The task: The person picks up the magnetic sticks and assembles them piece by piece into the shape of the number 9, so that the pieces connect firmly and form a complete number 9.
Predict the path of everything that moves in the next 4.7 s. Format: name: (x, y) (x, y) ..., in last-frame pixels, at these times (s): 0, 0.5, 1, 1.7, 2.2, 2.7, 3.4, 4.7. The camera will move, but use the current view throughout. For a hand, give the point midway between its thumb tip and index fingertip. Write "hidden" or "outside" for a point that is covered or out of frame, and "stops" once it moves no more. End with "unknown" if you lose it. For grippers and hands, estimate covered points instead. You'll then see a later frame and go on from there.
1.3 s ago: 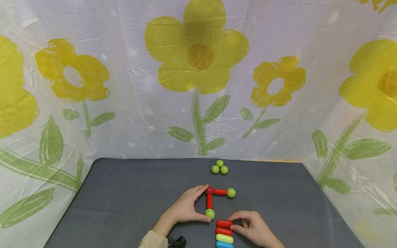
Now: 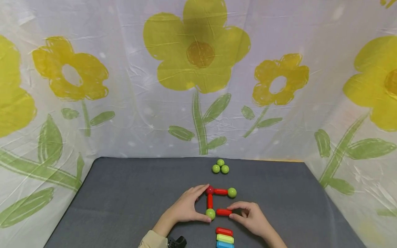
right hand: (223, 211) (222, 212) (222, 212) (222, 211) (223, 209) (226, 212) (225, 228) (224, 228)

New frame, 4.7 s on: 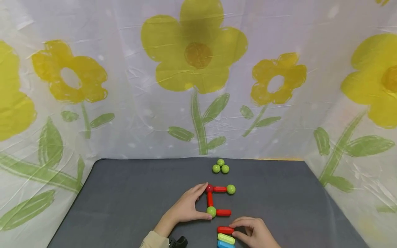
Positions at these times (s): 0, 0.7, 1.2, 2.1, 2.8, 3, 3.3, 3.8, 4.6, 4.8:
red magnetic stick: (226, 230) (225, 229) (227, 221) (240, 196) (234, 200) stops
right hand: (225, 227) (225, 227) (227, 219) (239, 198) (229, 200) (230, 194) (228, 195) stops

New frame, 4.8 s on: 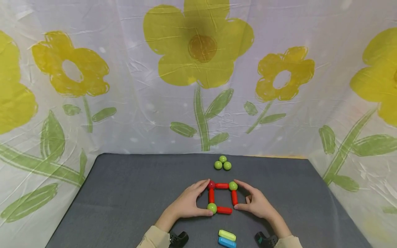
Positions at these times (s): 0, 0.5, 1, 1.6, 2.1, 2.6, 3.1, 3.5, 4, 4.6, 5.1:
green magnetic ball: (227, 165) (227, 165) (227, 165) (227, 166) (226, 167) (232, 173) (236, 196) (236, 211) stops
right hand: (228, 192) (228, 191) (231, 175) (223, 163) (220, 165) (225, 170) (230, 194) (231, 207) stops

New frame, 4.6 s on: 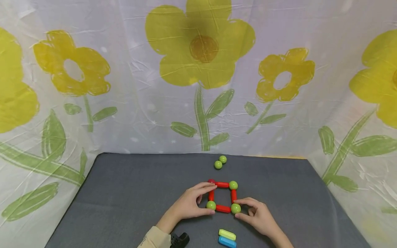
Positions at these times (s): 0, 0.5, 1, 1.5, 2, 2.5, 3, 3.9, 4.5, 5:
left hand: (211, 196) (217, 207) (218, 207) (218, 206) (215, 195) (211, 192) stops
right hand: (229, 206) (229, 206) (229, 206) (229, 206) (229, 206) (228, 206) (231, 201) (228, 183) (228, 182) (230, 194)

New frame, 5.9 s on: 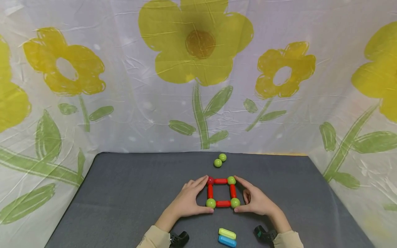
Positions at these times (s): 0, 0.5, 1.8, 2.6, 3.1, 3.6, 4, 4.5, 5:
yellow-green magnetic stick: (227, 234) (227, 234) (227, 233) (227, 233) (230, 225) (244, 212) (245, 212) (240, 216) (238, 217)
right hand: (228, 190) (228, 191) (226, 231) (225, 231) (228, 224) (241, 213) (243, 214) (235, 219) (232, 220)

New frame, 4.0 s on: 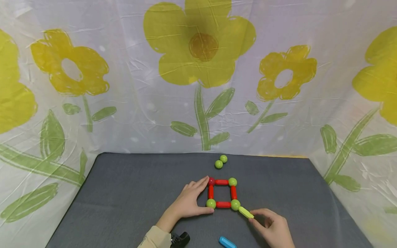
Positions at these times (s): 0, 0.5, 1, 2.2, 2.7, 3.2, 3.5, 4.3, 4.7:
yellow-green magnetic stick: (246, 213) (240, 217) (239, 218) stops
right hand: (243, 215) (236, 220) (233, 221) (232, 218) (234, 212) (232, 184) (225, 166) (213, 161) (211, 163)

